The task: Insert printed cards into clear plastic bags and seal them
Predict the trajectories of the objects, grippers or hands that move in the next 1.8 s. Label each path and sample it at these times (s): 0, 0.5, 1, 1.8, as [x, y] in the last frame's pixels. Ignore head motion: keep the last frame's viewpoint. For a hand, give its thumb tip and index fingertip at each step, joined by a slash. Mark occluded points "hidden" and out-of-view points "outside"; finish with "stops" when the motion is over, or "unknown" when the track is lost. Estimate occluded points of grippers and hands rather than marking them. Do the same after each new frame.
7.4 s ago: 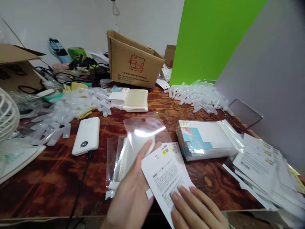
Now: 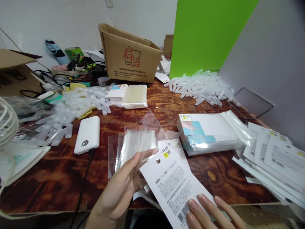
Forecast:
white printed cards: [175, 186] [171, 179] [176, 178] [189, 186]
clear plastic bag: [152, 135] [157, 140] [163, 135] [171, 146]
left hand: [143, 152]/[156, 151] [156, 157]/[161, 150] [170, 185]/[185, 174] [192, 213]/[206, 222]

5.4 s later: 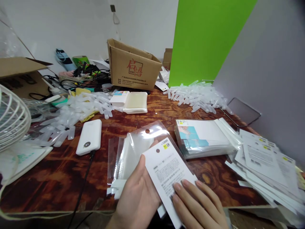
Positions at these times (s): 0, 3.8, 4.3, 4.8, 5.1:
thick stack of bagged cards: [267, 167] [267, 167] [267, 167] [273, 166] [292, 168]
left hand: [146, 154]/[163, 144] [117, 158]/[121, 157] unknown
right hand: [188, 214]/[171, 200] [126, 110]/[128, 105] [298, 114]/[284, 110] [275, 165]/[288, 174] [275, 168]/[288, 174]

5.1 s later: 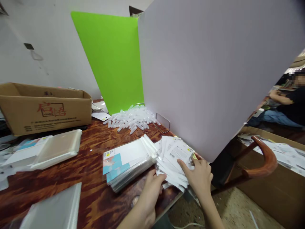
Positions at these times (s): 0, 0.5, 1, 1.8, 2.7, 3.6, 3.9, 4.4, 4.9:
thick stack of bagged cards: [175, 160] [177, 160] [179, 159] [180, 158] [173, 182] [133, 201] [127, 209] [127, 210] [139, 202]
left hand: [165, 174]/[164, 170] [167, 164]/[168, 168] unknown
right hand: [181, 160]/[191, 159] [183, 159]/[190, 160] [186, 159]/[190, 160] [187, 163]/[191, 156] [180, 190]/[174, 173] [150, 193]/[136, 178] [142, 201]/[125, 177] [134, 187]/[125, 181] [169, 173]/[163, 157]

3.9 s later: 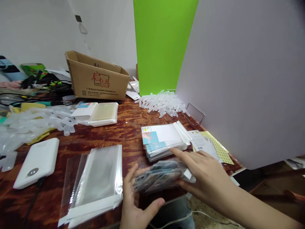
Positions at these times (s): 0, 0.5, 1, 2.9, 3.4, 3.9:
thick stack of bagged cards: [162, 176] [164, 177] [170, 174] hidden hidden [161, 174]
few bagged printed cards: [203, 144] [203, 144] [203, 144] [203, 146] [205, 147] [255, 152]
left hand: [158, 192]/[135, 165] [156, 183]/[130, 166] [155, 185]/[150, 178] unknown
right hand: [179, 175]/[172, 151] [185, 162]/[173, 154] [215, 161]/[214, 144] [205, 148]/[216, 147] [213, 146]/[219, 147] [270, 165]/[269, 160]

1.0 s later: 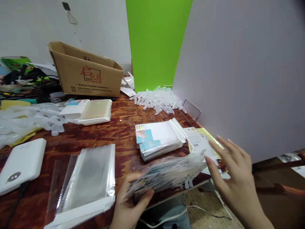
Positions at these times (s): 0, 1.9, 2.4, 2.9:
thick stack of bagged cards: [164, 174] hidden hidden [154, 174]
few bagged printed cards: [200, 144] [200, 143] [202, 144] [255, 151]
right hand: [211, 160]/[209, 143] [201, 145]/[212, 144] [208, 143]/[214, 144] [267, 164]/[266, 159]

